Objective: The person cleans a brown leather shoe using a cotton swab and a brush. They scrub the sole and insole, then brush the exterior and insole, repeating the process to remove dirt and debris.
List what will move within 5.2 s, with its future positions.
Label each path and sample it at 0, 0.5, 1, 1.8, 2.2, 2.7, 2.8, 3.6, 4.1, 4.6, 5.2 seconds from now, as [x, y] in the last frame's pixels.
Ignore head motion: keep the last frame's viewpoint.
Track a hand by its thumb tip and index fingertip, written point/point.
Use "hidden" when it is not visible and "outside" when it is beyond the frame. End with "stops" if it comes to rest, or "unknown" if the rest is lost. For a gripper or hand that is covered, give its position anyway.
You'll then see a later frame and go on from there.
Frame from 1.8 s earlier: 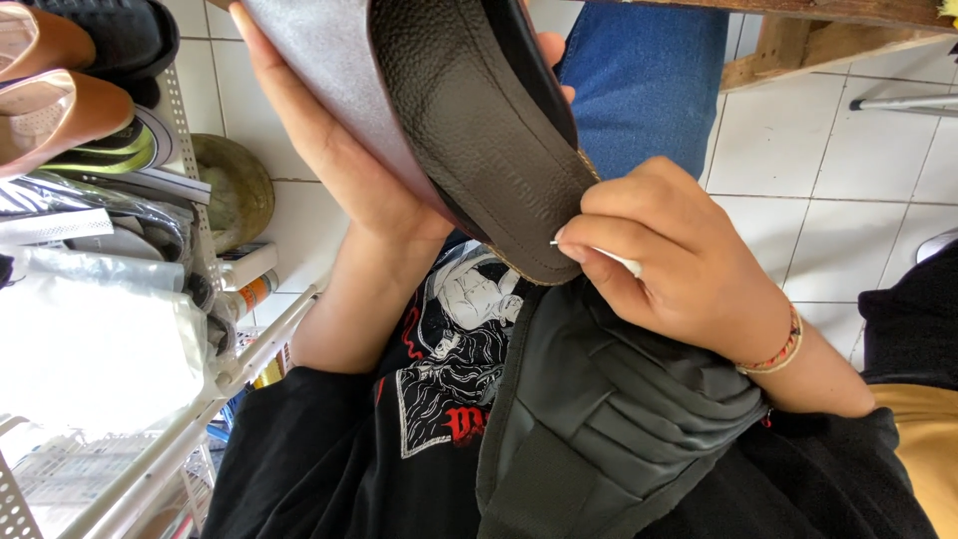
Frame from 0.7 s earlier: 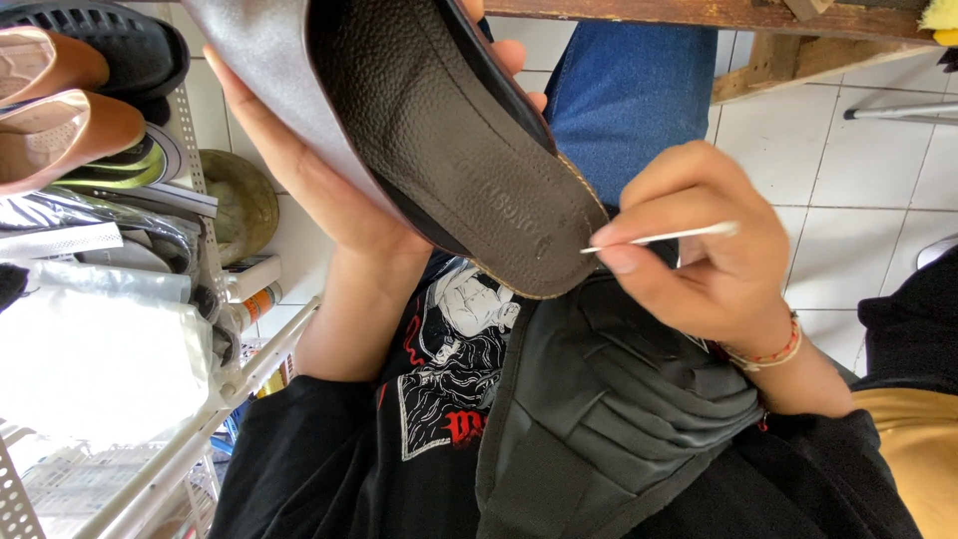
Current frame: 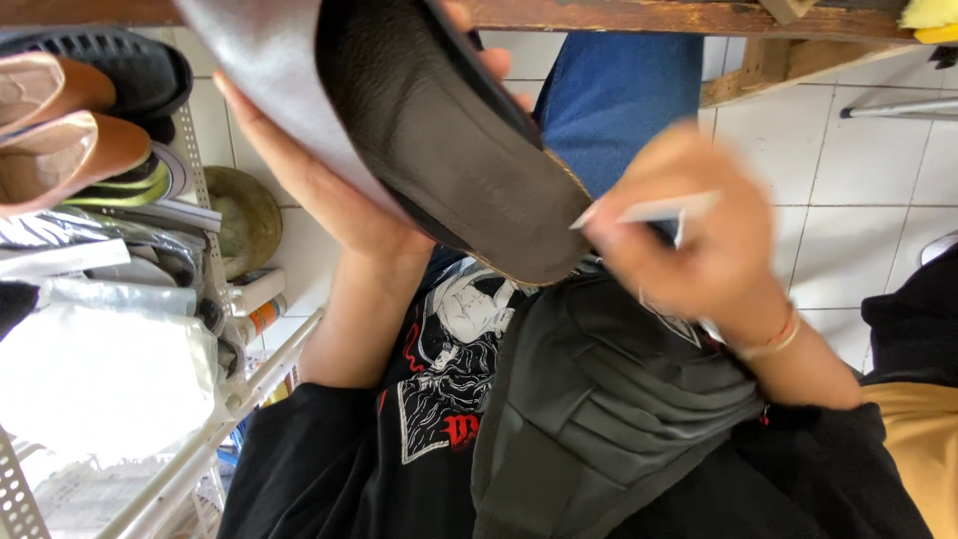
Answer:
brown leather mule shoe: [382, 82] [377, 70] [335, 60] [288, 32] [308, 41] [305, 42] [320, 40] [293, 49] [306, 54] [390, 50] [475, 64]
white cotton swab: [647, 211] [653, 56] outside hidden hidden hidden hidden hidden hidden hidden outside
wooden shoe brush: hidden outside outside [627, 134] [597, 152] [583, 150] [560, 219] hidden hidden hidden outside
left hand: [225, 90]/[426, 3] [237, 91]/[451, 24] [199, 101]/outside [169, 121]/outside [193, 120]/outside [192, 116]/outside [198, 102]/outside [175, 120]/outside [181, 114]/outside [250, 71]/outside [360, 14]/outside

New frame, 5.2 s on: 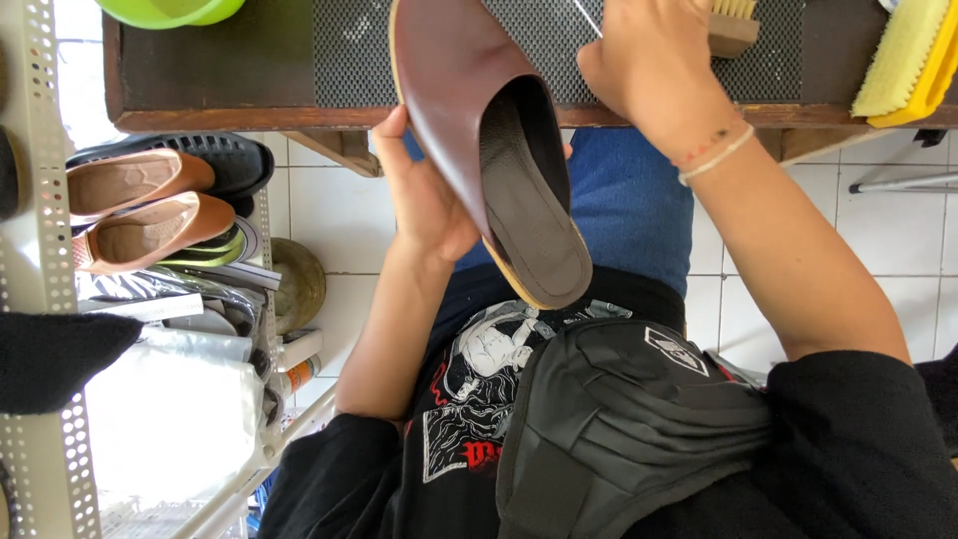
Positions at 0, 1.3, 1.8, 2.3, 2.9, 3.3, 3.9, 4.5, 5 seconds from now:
brown leather mule shoe: [482, 135] [541, 110] [543, 124] [543, 139] [543, 153] stops
white cotton swab: [590, 19] [635, 181] [653, 185] [617, 201] [572, 225] [564, 222] [561, 217] stops
left hand: [403, 104]/[509, 86] [488, 130]/[549, 149] [492, 145]/[595, 170] [497, 157]/[594, 167] [494, 158]/[575, 163] [496, 160]/[552, 173] [495, 159]/[550, 176] [493, 159]/[559, 178] [495, 160]/[548, 179]
right hand: [614, 45]/[619, 25] [617, 214]/[620, 209] [634, 206]/[640, 207] [592, 212]/[598, 212] [561, 224]/[552, 228] [554, 223]/[548, 225] [550, 219]/[553, 232] stops

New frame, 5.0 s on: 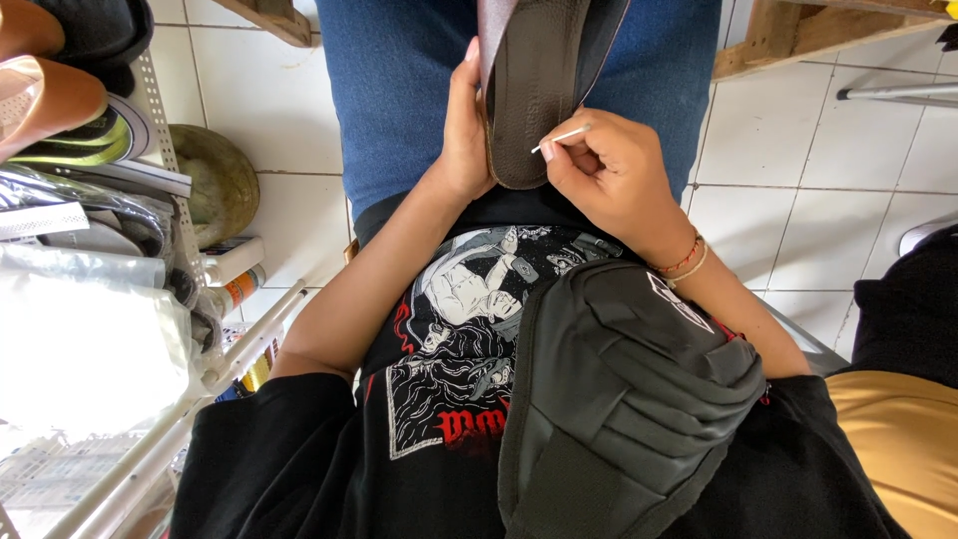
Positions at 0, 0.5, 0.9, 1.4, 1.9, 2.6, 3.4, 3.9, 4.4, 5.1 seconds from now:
left hand: [476, 46]/[549, 80] [475, 47]/[556, 75] [474, 44]/[564, 77] [477, 41]/[549, 73] [475, 41]/[559, 67] stops

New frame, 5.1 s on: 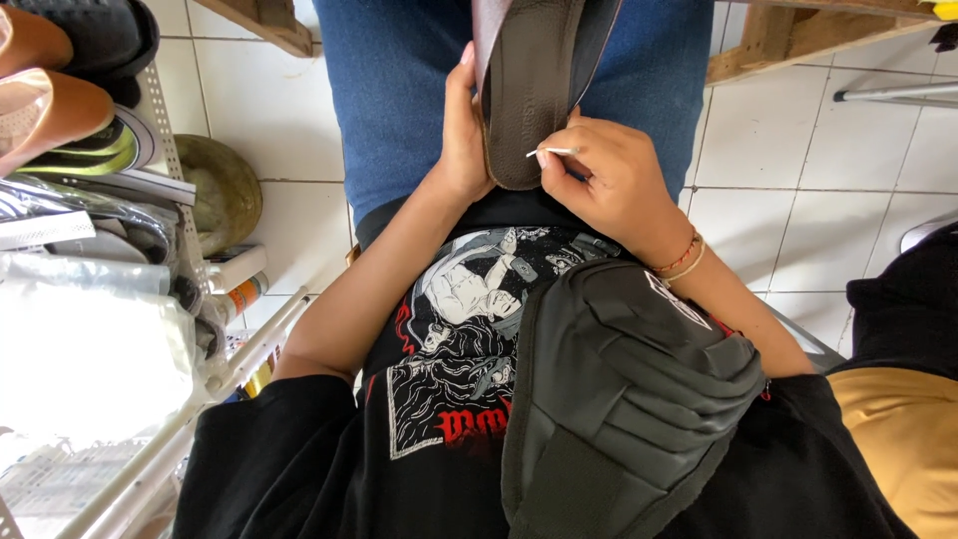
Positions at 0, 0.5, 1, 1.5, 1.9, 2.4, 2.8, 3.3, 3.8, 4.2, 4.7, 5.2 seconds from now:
white cotton swab: [554, 151] [552, 156] [633, 109] [590, 111] [582, 113] [584, 110] [578, 115] [577, 116] [582, 115] [585, 109] [579, 117] [576, 115]
left hand: [472, 49]/[555, 76] [470, 50]/[555, 76] [471, 61]/[583, 113] [487, 69]/[573, 130] [484, 67]/[565, 135] stops
right hand: [544, 148]/[545, 157] [542, 151]/[541, 159] [612, 113]/[611, 133] [573, 115]/[585, 146] [566, 116]/[572, 145] stops

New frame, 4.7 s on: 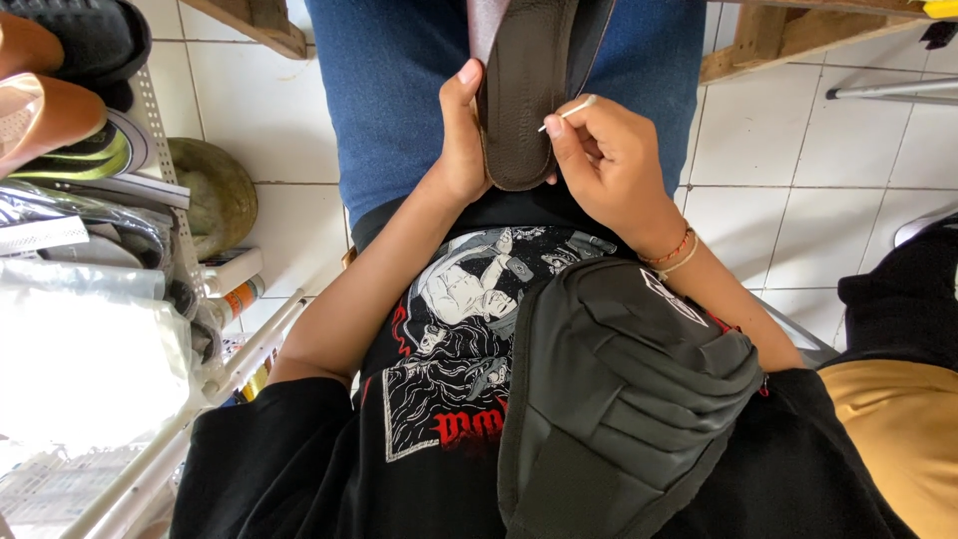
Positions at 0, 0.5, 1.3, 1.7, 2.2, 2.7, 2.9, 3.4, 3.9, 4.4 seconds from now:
white cotton swab: [569, 114] [566, 112] [599, 133] [629, 147] [588, 137] [579, 134] [578, 133] [567, 127] [564, 132] [567, 136]
left hand: [473, 65]/[554, 126] [473, 64]/[550, 129] [464, 64]/[568, 111] [463, 59]/[569, 111] [462, 58]/[569, 103] [463, 56]/[566, 112] [463, 55]/[569, 108] [464, 57]/[568, 113] [464, 59]/[567, 110] [464, 61]/[566, 102]
right hand: [555, 118]/[560, 143] [553, 119]/[558, 143] [578, 133]/[584, 160] [611, 144]/[601, 173] [592, 145]/[565, 141] [587, 141]/[584, 141] [583, 135]/[576, 137] [579, 127]/[572, 127] [576, 129]/[569, 132] [578, 133]/[572, 138]

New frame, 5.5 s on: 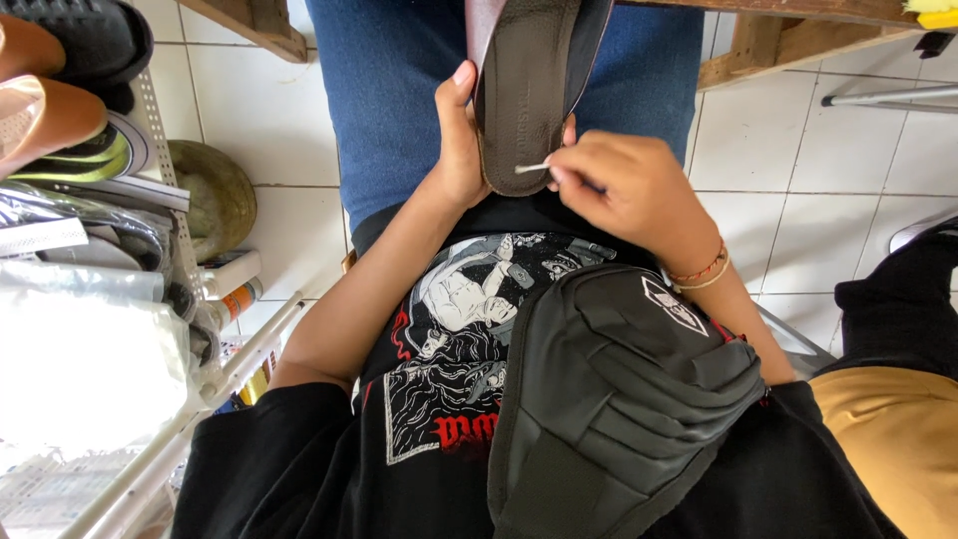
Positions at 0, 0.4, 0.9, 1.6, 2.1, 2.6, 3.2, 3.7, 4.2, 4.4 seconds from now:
white cotton swab: [549, 165] [550, 160] [559, 153] [608, 127] [640, 110] [645, 100] stops
left hand: [466, 65]/[566, 114] [467, 64]/[566, 111] [467, 64]/[568, 108] [468, 63]/[557, 80] [547, 168]/[522, 82] [539, 162]/[518, 80] [538, 150]/[506, 90] [522, 120]/[483, 84] [520, 163]/[467, 71] [509, 137]/[469, 71]
right hand: [559, 162]/[557, 168] [555, 165]/[553, 172] [560, 161]/[563, 174] [612, 129]/[608, 133] [650, 106]/[647, 111] [654, 98]/[650, 103] stops

